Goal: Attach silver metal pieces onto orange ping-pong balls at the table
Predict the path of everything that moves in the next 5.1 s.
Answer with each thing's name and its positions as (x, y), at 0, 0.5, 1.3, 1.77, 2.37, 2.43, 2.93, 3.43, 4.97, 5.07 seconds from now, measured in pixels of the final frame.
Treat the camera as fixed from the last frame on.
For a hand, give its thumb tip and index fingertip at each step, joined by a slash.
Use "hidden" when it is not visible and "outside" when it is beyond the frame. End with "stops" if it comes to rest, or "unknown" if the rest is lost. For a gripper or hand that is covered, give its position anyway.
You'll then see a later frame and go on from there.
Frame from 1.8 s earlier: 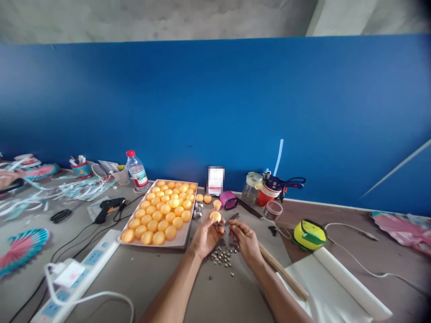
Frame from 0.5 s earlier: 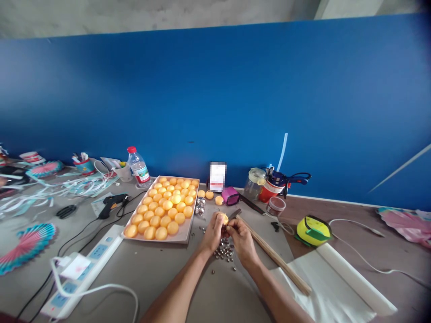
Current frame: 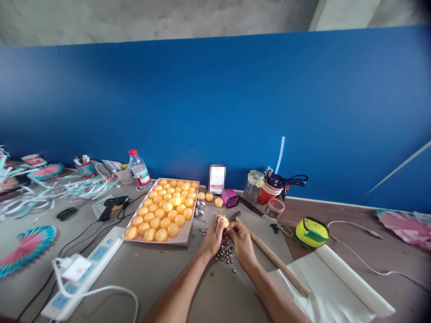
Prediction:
orange ping-pong ball with silver studs: (224, 223) (211, 212) (216, 214) (217, 215) (221, 217) (221, 217) (223, 219) hidden (225, 223) (223, 221)
left hand: (223, 219)/(226, 224) (208, 208)/(213, 216) (212, 211)/(216, 218) (214, 211)/(219, 217) (217, 213)/(222, 218) (217, 213)/(222, 218) (221, 215)/(225, 220) unknown

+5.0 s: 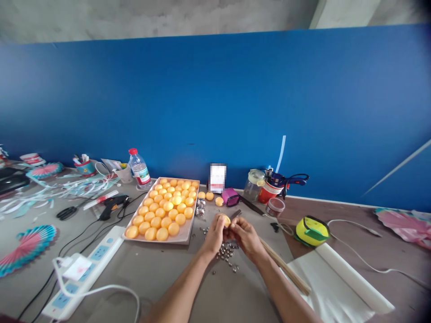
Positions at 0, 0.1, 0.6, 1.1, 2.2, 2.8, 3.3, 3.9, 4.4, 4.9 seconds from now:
orange ping-pong ball with silver studs: (226, 222) (224, 219) (218, 214) (220, 216) (225, 222) (214, 215) (217, 215) (223, 218) (224, 219) hidden
left hand: (223, 216)/(228, 223) (220, 214)/(225, 220) (215, 209)/(220, 216) (216, 210)/(221, 218) (222, 216)/(226, 223) (212, 208)/(218, 215) (213, 209)/(218, 207) (221, 214)/(225, 214) (221, 213)/(227, 215) unknown
right hand: (232, 222)/(232, 226) (232, 223)/(232, 226) (227, 236)/(224, 238) (231, 225)/(232, 225) (230, 226)/(232, 227) (233, 225)/(231, 225) (233, 231)/(228, 234) (232, 221)/(233, 223) (227, 223)/(228, 226) (227, 225)/(229, 230)

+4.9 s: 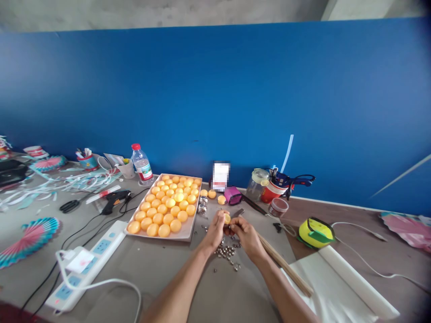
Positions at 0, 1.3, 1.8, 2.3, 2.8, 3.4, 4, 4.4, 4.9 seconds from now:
orange ping-pong ball with silver studs: hidden (216, 211) (215, 211) (221, 214) (227, 219) (228, 220) (227, 221) (224, 218) (217, 212)
right hand: (229, 224)/(231, 229) (239, 232)/(233, 232) (247, 238)/(240, 239) (240, 226)/(241, 227) (233, 221)/(233, 225) (232, 226)/(232, 229) (230, 225)/(234, 229) (237, 221)/(237, 224) (244, 234)/(237, 235)

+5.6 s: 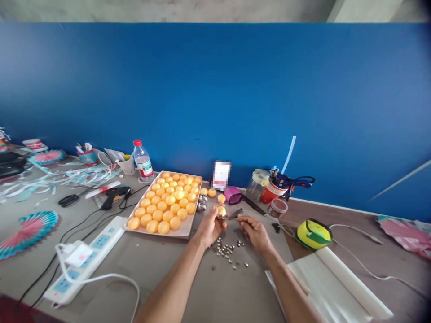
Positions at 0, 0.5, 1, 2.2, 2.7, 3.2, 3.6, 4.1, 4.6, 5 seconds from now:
orange ping-pong ball with silver studs: (221, 212) (221, 209) (228, 215) (228, 217) (223, 212) (223, 212) (225, 214) (229, 216) stops
left hand: (218, 206)/(223, 205) (223, 211)/(223, 207) (227, 213)/(230, 213) (230, 216)/(231, 215) (219, 207)/(225, 212) (220, 208)/(225, 213) (223, 209)/(227, 215) (227, 212)/(232, 216) (229, 216)/(233, 217) (224, 213)/(229, 216)
right hand: (239, 222)/(236, 221) (241, 220)/(239, 220) (233, 221)/(233, 222) (232, 219)/(235, 224) (245, 238)/(236, 237) (243, 227)/(241, 229) (242, 219)/(241, 220) (233, 221)/(234, 223) (232, 222)/(235, 225) (236, 220)/(237, 221)

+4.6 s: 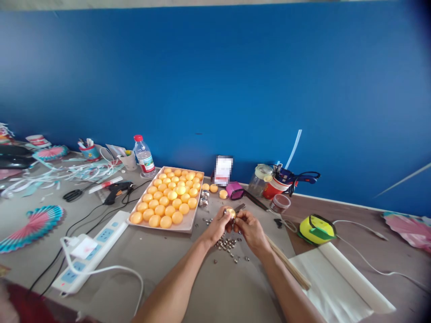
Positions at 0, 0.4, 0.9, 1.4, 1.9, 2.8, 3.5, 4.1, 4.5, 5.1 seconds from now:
orange ping-pong ball with silver studs: (230, 214) (229, 212) (223, 206) (226, 208) (230, 211) (231, 214) (221, 206) (222, 205) (228, 208) (226, 208)
left hand: (230, 211)/(235, 212) (225, 208)/(231, 211) (219, 202)/(226, 207) (222, 204)/(229, 210) (225, 206)/(231, 211) (228, 210)/(234, 213) (225, 205)/(225, 207) (224, 206)/(223, 199) (225, 207)/(227, 198) (224, 205)/(227, 204)
right hand: (234, 217)/(237, 220) (238, 215)/(238, 216) (245, 232)/(238, 234) (244, 214)/(245, 217) (235, 217)/(237, 218) (233, 216)/(238, 218) (246, 239)/(239, 236) (243, 215)/(246, 216) (240, 214)/(240, 214) (239, 214)/(241, 218)

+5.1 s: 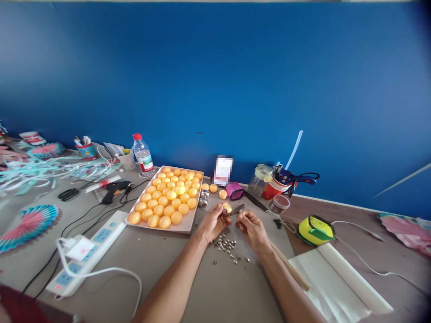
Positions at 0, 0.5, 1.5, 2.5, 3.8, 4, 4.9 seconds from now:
orange ping-pong ball with silver studs: (226, 208) (230, 212) (230, 211) (218, 204) (231, 211) stops
left hand: (224, 205)/(227, 205) (229, 208)/(230, 206) (228, 208)/(228, 206) (220, 201)/(221, 202) (231, 210)/(233, 205) stops

